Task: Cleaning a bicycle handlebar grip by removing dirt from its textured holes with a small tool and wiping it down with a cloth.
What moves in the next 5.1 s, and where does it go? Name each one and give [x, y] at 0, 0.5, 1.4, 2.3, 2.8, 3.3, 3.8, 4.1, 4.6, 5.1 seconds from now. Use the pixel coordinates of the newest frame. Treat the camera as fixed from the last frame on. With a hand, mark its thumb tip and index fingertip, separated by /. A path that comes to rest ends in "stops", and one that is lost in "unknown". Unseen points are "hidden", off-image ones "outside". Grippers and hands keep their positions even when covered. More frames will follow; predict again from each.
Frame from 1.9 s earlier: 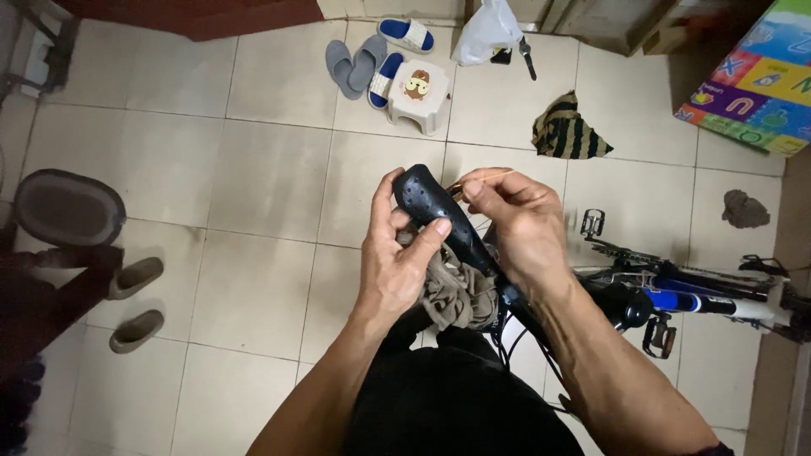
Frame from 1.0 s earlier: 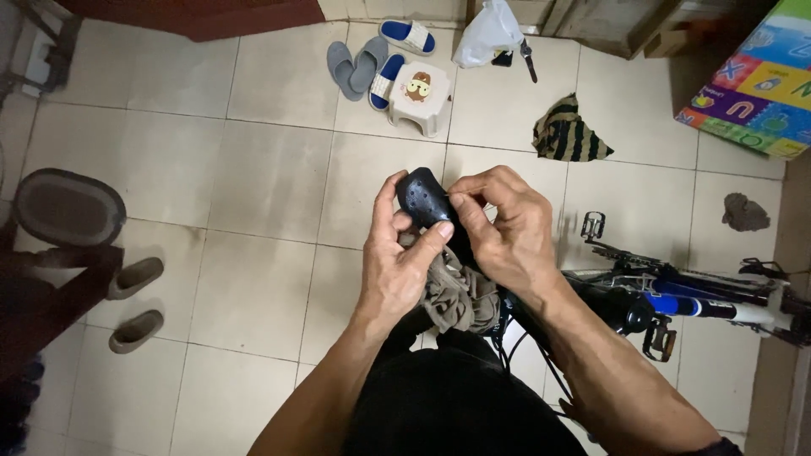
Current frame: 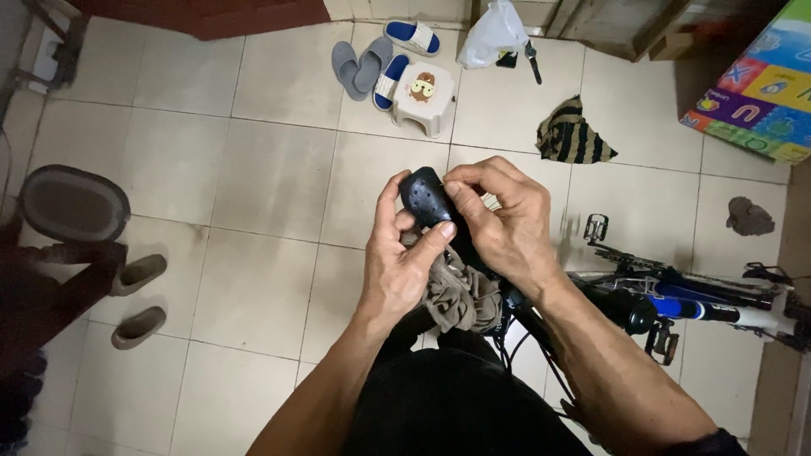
thin wooden toothpick: [447, 181] [443, 179] [436, 176] [499, 166] [533, 161] [509, 210] [486, 212] [483, 214] [476, 219] [462, 220]
crumpled grey-brown cloth: [460, 295] [459, 295] [459, 296] [459, 296] [458, 296] [448, 285] [443, 285] [446, 290] [446, 291] [444, 284]
left hand: [452, 228]/[408, 173] [454, 228]/[410, 173] [450, 230]/[406, 175] [451, 229]/[407, 174] [449, 225]/[402, 173] [445, 223]/[385, 165] [445, 230]/[380, 167] [444, 229]/[381, 165] [441, 230]/[384, 165] [440, 229]/[387, 162]
right hand: [450, 185]/[446, 182] [443, 183]/[439, 186] [441, 176]/[435, 175] [437, 172]/[434, 174] [507, 169]/[509, 175] [490, 222]/[489, 212] [466, 224]/[465, 212] stops

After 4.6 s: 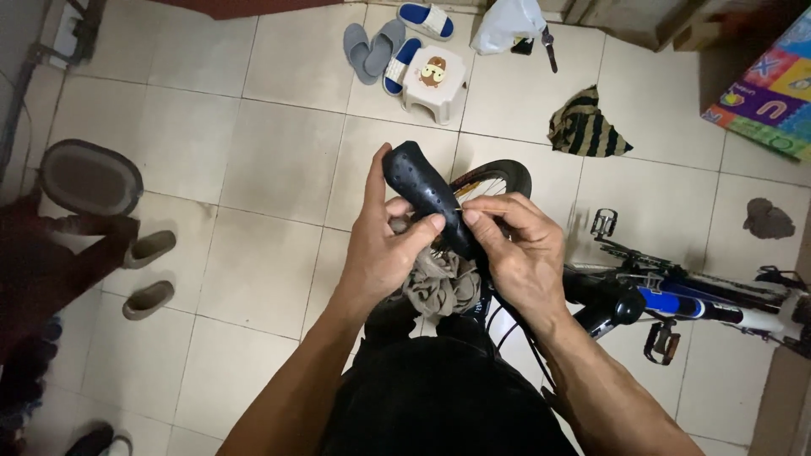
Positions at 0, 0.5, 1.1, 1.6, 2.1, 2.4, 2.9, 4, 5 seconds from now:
thin wooden toothpick: [476, 210] [462, 210] [501, 197] [478, 198] [453, 209] hidden hidden [487, 184] hidden
right hand: [467, 219]/[464, 208] [465, 215]/[464, 208] [475, 206]/[475, 201] [458, 206]/[458, 196] [459, 209]/[455, 204] [457, 204]/[452, 208] [459, 204]/[457, 211] [471, 194]/[470, 187] [456, 193]/[451, 192]

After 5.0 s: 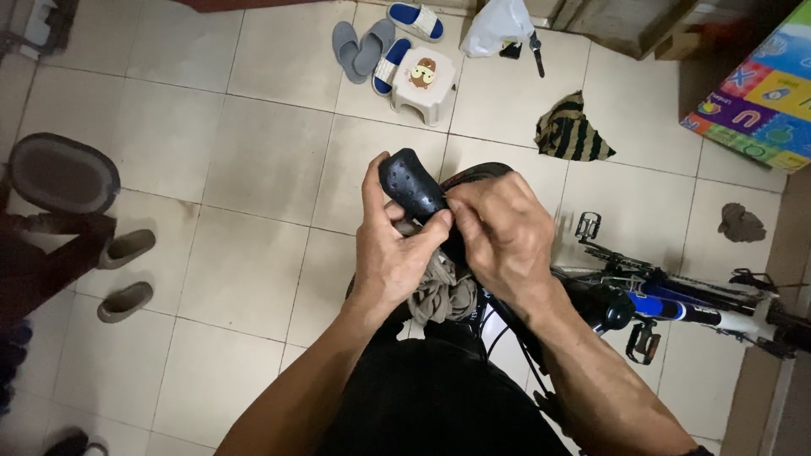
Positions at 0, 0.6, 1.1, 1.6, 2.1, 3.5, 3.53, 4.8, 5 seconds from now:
thin wooden toothpick: hidden [463, 194] [470, 192] [468, 180] [465, 167] hidden hidden hidden hidden
right hand: [453, 200]/[447, 198] [449, 202]/[450, 207] [455, 202]/[456, 199] [455, 200]/[453, 207] [441, 179]/[439, 175] [437, 179]/[434, 174] [439, 178]/[437, 174] [434, 173]/[432, 168] [435, 163]/[432, 165]

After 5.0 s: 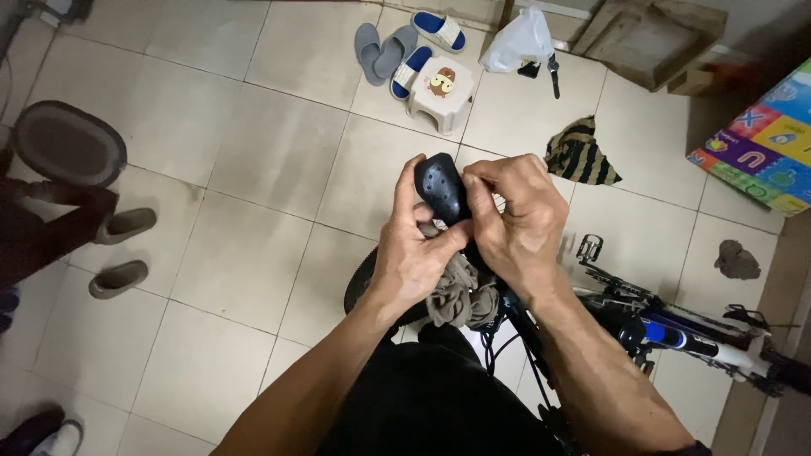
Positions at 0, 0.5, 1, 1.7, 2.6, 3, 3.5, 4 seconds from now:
thin wooden toothpick: hidden [487, 169] [483, 158] [454, 164] hidden hidden hidden [396, 250]
crumpled grey-brown cloth: [460, 294] [462, 295] [462, 295] [459, 294] [459, 307] [474, 353] [456, 357] [549, 330]
left hand: [472, 227]/[421, 158] [476, 231]/[420, 161] [478, 227]/[422, 157] [471, 228]/[417, 159] [444, 248]/[451, 239] [506, 359]/[508, 324] [452, 335]/[456, 323] [377, 234]/[393, 217]
right hand: [468, 170]/[465, 171] [467, 180]/[466, 181] [469, 164]/[470, 158] [458, 165]/[457, 162] [532, 238]/[532, 237] [483, 342]/[483, 324] [451, 372]/[481, 330] [567, 368]/[583, 338]

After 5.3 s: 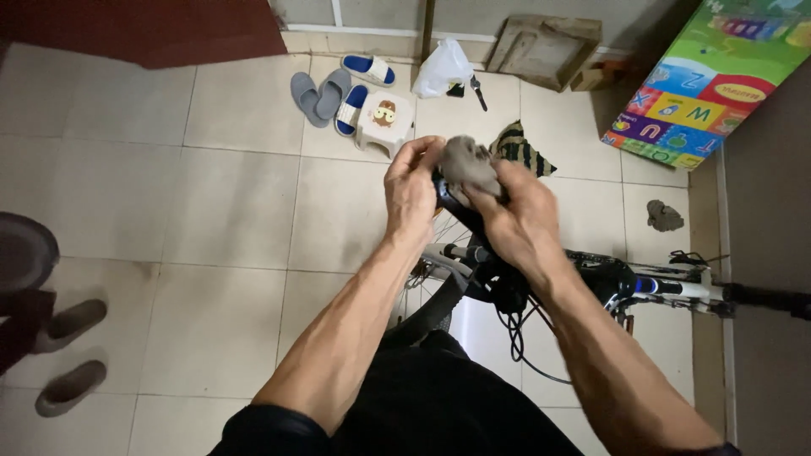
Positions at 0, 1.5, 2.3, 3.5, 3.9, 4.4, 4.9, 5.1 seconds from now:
crumpled grey-brown cloth: [470, 168] [484, 241] [469, 225] [451, 190] [485, 191] [439, 192] [546, 267] [586, 321]
left hand: [440, 140]/[441, 137] [440, 135]/[441, 134] [443, 139]/[442, 138] [444, 142]/[443, 139] [441, 140]/[441, 141] [444, 136]/[445, 137] [420, 145]/[420, 141] [413, 195]/[418, 181]
right hand: [462, 193]/[478, 189] [508, 236]/[487, 230] [476, 239]/[483, 203] [454, 194]/[464, 173] [486, 201]/[498, 190] [454, 182]/[436, 179] [557, 269]/[556, 261] [610, 285]/[597, 285]

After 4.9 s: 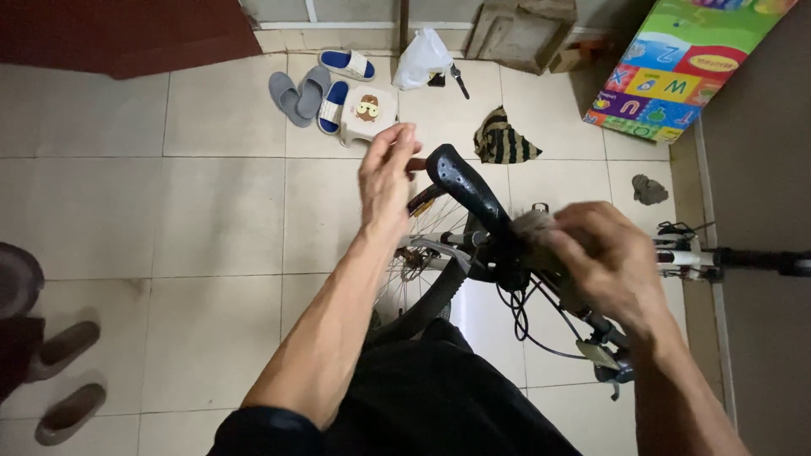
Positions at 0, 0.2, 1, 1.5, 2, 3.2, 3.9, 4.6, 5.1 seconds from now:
thin wooden toothpick: hidden [409, 203] [485, 248] [515, 257] [564, 259] hidden [498, 250] hidden hidden
crumpled grey-brown cloth: [540, 238] [582, 286] [483, 291] [503, 308] [454, 288] [476, 305] [465, 292] [475, 299] [462, 287]
left hand: [408, 130]/[407, 127] [404, 179]/[408, 165] [475, 245]/[480, 243] [521, 300]/[519, 281] [453, 276]/[467, 261] [488, 263]/[494, 261] [479, 246]/[482, 241] [495, 273]/[495, 264] [472, 253]/[476, 244]
right hand: [551, 239]/[549, 231] [603, 248]/[591, 250] [482, 260]/[486, 246] [516, 265]/[516, 251] [548, 270]/[541, 252] [496, 278]/[501, 262] [502, 256]/[501, 254] [500, 259]/[506, 265] [513, 281]/[519, 280]

